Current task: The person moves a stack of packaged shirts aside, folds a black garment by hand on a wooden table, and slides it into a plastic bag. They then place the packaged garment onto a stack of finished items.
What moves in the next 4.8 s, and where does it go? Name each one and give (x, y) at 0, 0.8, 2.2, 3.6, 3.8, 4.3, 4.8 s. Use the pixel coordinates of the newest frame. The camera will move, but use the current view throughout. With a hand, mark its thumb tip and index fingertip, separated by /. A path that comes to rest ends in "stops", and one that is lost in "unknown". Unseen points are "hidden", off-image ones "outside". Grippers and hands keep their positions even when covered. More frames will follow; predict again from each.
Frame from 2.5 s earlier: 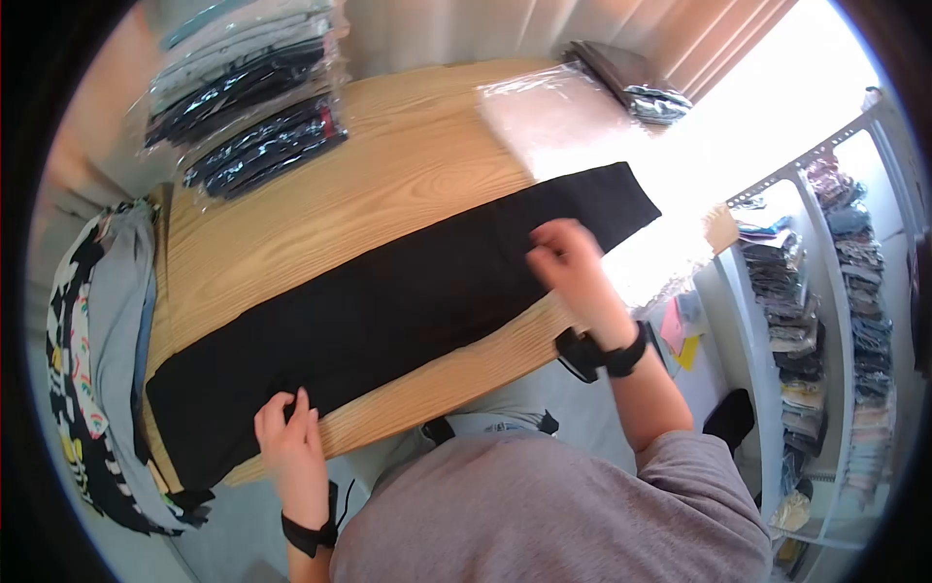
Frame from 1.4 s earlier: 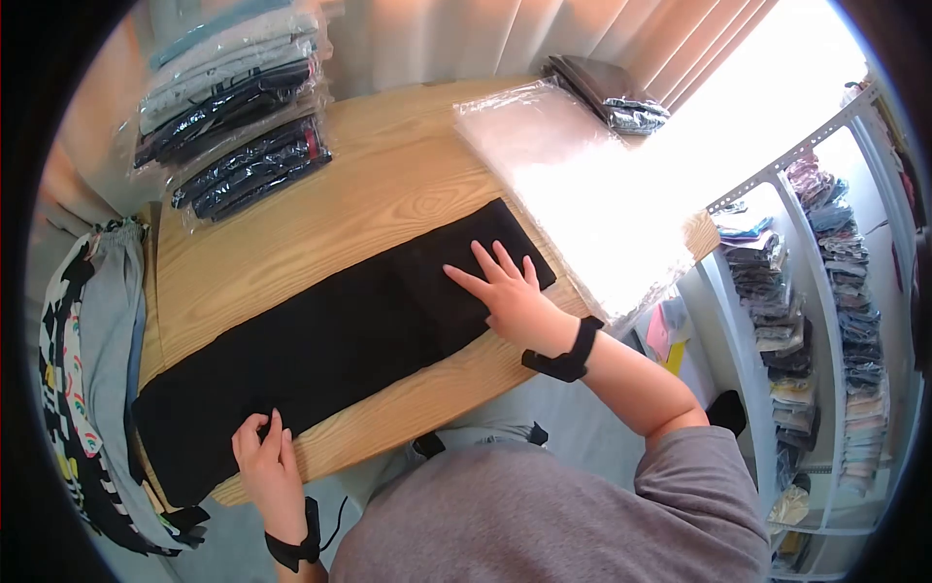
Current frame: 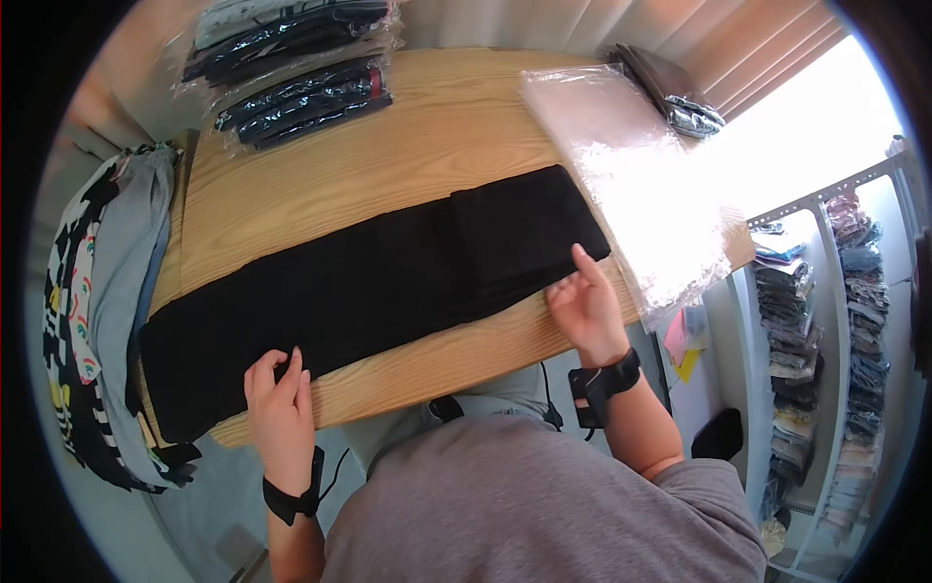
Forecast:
black pants: (376, 289) (291, 318) (262, 332) (337, 285) (348, 276) (351, 285) (368, 280)
left hand: (301, 378)/(295, 354) (300, 380)/(293, 364) (186, 449)/(174, 428) (394, 368)/(385, 311) (363, 376)/(351, 319) (356, 397)/(353, 336) (361, 398)/(354, 335)
right hand: (583, 256)/(568, 244) (411, 320)/(368, 285) (352, 356)/(292, 339) (339, 389)/(309, 358) (341, 392)/(319, 370) (459, 248)/(463, 226) (611, 225)/(626, 203)

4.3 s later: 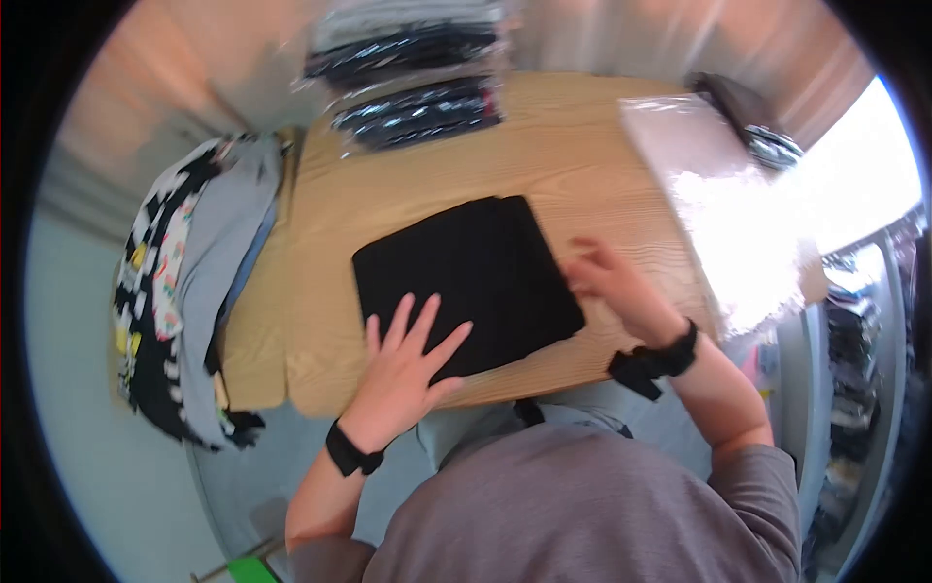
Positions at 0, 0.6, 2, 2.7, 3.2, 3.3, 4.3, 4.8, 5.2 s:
black pants: (466, 283) (482, 281) (482, 281) (395, 365) (326, 365) (282, 371) (403, 367) (370, 298) (391, 319)
clear plastic bag: hidden (734, 202) (612, 214) (599, 261) stops
left hand: (456, 386)/(463, 329) (460, 387)/(463, 328) (426, 415)/(427, 351) (430, 442)/(406, 390) (350, 433)/(327, 417) (292, 448)/(262, 422) (354, 368)/(339, 333) (397, 383)/(378, 324) (458, 390)/(454, 343)
right hand: (569, 261)/(571, 242) (699, 253)/(712, 232) (523, 246)/(519, 229) (506, 399)/(485, 348) (456, 435)/(373, 382) (448, 377)/(411, 299) (438, 330)/(420, 319) (416, 389)/(410, 315) (445, 315)/(433, 318)

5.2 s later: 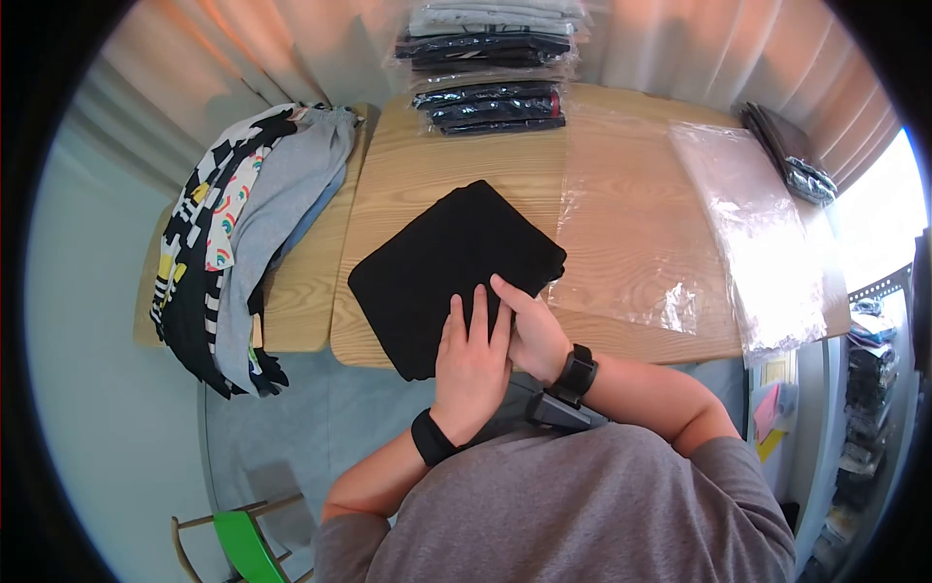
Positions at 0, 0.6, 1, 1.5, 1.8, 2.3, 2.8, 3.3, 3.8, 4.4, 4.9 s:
black pants: (451, 271) (790, 275) (803, 419) (660, 368) (637, 370) (639, 354) (650, 333) (668, 312) (668, 306) (658, 282) (665, 285)
clear plastic bag: (641, 222) (641, 222) (658, 222) (681, 209) (684, 211) (697, 223) (675, 226) (683, 221) (686, 225) (668, 206) (665, 218)
left hand: (501, 350)/(506, 301) (549, 272)/(552, 268) (598, 334)/(619, 297) (628, 253)/(650, 227) (613, 253)/(659, 226) (595, 270)/(658, 259) (570, 300)/(631, 297) (584, 314)/(641, 294) (579, 307)/(616, 280) (553, 313)/(560, 299) (560, 302)/(572, 280)
right hand: (501, 275)/(487, 280) (835, 362)/(831, 318) (833, 464)/(832, 428) (722, 346)/(693, 329) (693, 340)/(666, 330) (694, 315)/(668, 313) (698, 311)/(674, 309) (705, 316)/(692, 303) (707, 307)/(693, 306) (697, 282)/(681, 284) (698, 321)/(681, 301)

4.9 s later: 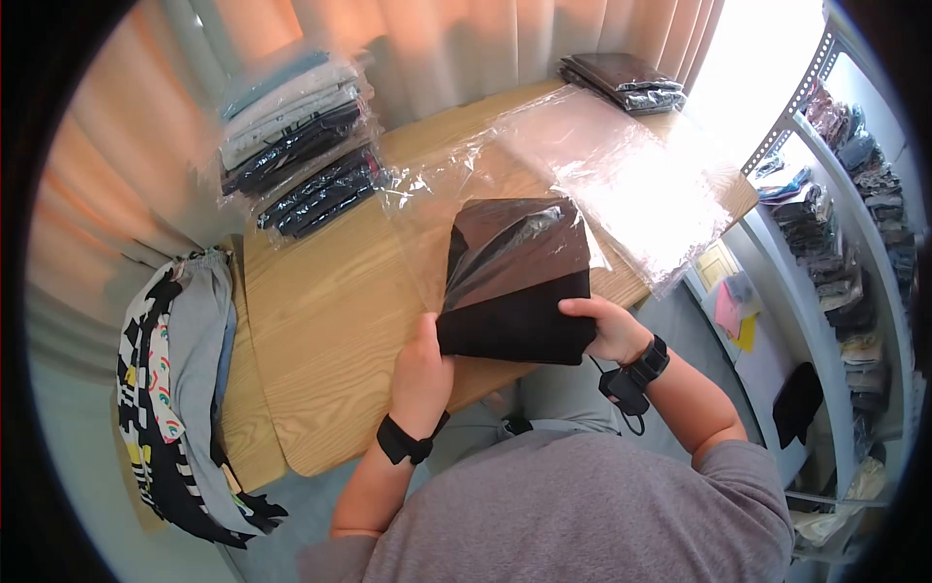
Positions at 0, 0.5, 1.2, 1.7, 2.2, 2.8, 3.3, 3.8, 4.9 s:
black pants: (517, 283) (526, 268) (509, 254) (506, 240) (501, 249) (477, 243) (472, 240) (462, 235) (458, 242)
clear plastic bag: (484, 226) (485, 225) (484, 243) (504, 250) (504, 258) (497, 261) (497, 271) (491, 274) (479, 300)
left hand: (439, 344)/(437, 321) (461, 340)/(458, 315) (465, 342)/(460, 322) (509, 350)/(512, 332) (535, 375)/(544, 358) (558, 414)/(573, 400) (554, 425)/(573, 410) (498, 420)/(516, 406) (391, 327)/(397, 352)
right hand: (569, 295)/(545, 285) (568, 288)/(556, 268) (551, 271)/(543, 267) (538, 273)/(542, 254) (542, 303)/(530, 273) (510, 254)/(505, 246) (487, 260)/(468, 263) (504, 244)/(493, 251) (574, 271)/(580, 289)

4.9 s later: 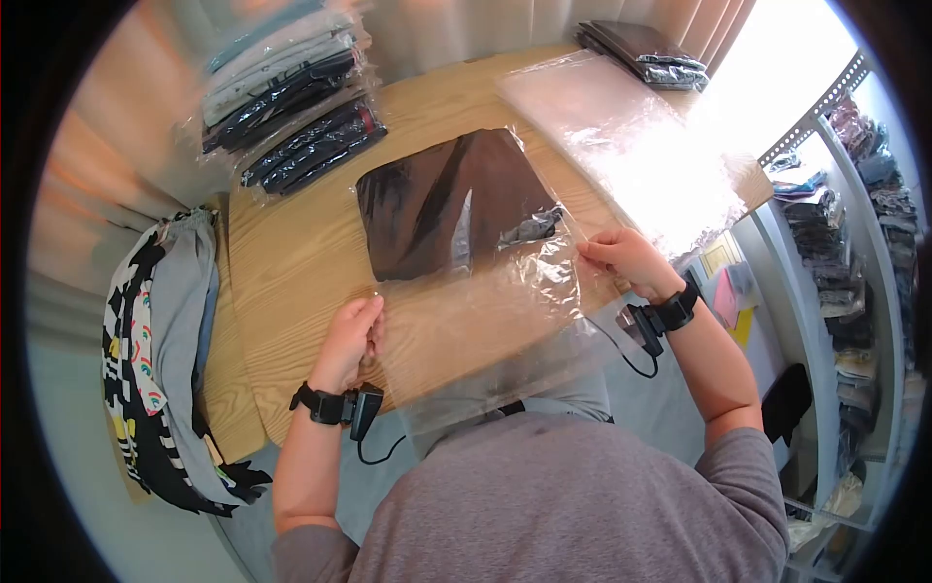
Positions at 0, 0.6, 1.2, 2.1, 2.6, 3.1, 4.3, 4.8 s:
black pants: (454, 204) (456, 231) (454, 232) (459, 270) (459, 274) (454, 274) (440, 266) (440, 266)
clear plastic bag: (473, 270) (467, 293) (469, 291) (465, 281) (460, 277) (458, 274) (444, 269) (444, 269)
left hand: (376, 295)/(381, 322) (363, 314)/(370, 323) (357, 355)/(358, 317) (365, 349)/(378, 366) (361, 332)/(375, 355) (351, 330)/(364, 347) (437, 334)/(436, 275) (409, 320)/(407, 271)
right hand: (581, 245)/(585, 266) (585, 255)/(584, 278) (600, 285)/(597, 254) (587, 278)/(583, 291) (588, 258)/(579, 285) (486, 310)/(481, 266) (488, 301)/(467, 256) (501, 286)/(469, 256)

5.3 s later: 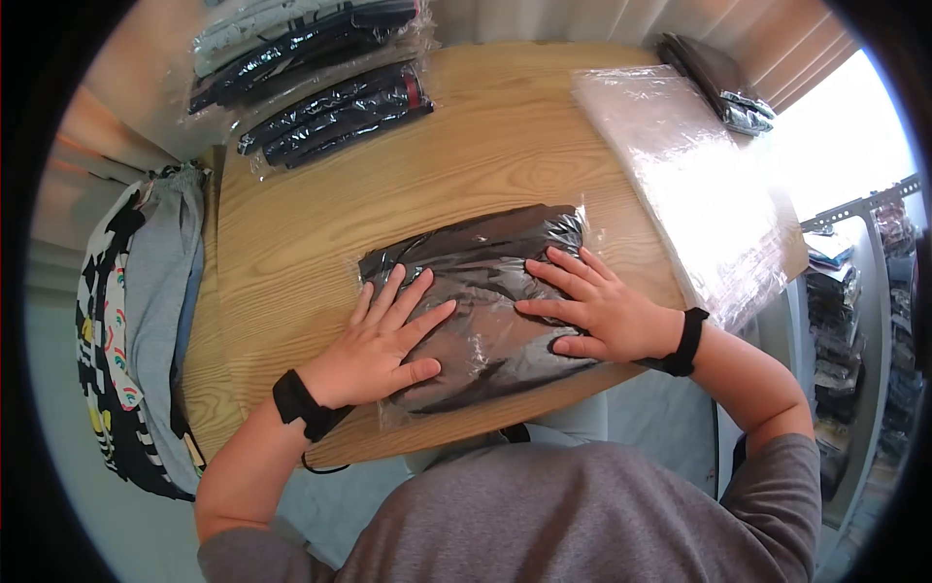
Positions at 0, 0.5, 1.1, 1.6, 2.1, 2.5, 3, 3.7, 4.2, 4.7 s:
black pants: (478, 303) (478, 303) (493, 295) (449, 284) (428, 250) (464, 323) (462, 321) (464, 321) (464, 312) (467, 326)
clear plastic bag: (481, 306) (481, 306) (493, 293) (448, 282) (428, 248) (464, 321) (462, 320) (465, 320) (465, 311) (467, 324)
left hand: (441, 374)/(441, 307) (401, 366)/(412, 320) (414, 404)/(418, 361) (294, 333)/(303, 305) (342, 334)/(333, 307) (365, 365)/(365, 371) (317, 271)/(324, 289) (311, 265)/(323, 285) (327, 265)/(330, 290) (369, 354)/(367, 358)
right hand: (555, 348)/(525, 304) (601, 373)/(582, 355) (595, 371)/(600, 314) (585, 331)/(596, 256) (541, 304)/(542, 261) (570, 324)/(565, 325) (580, 357)/(598, 311) (606, 322)/(610, 303) (571, 222)/(574, 240) (599, 347)/(583, 333)

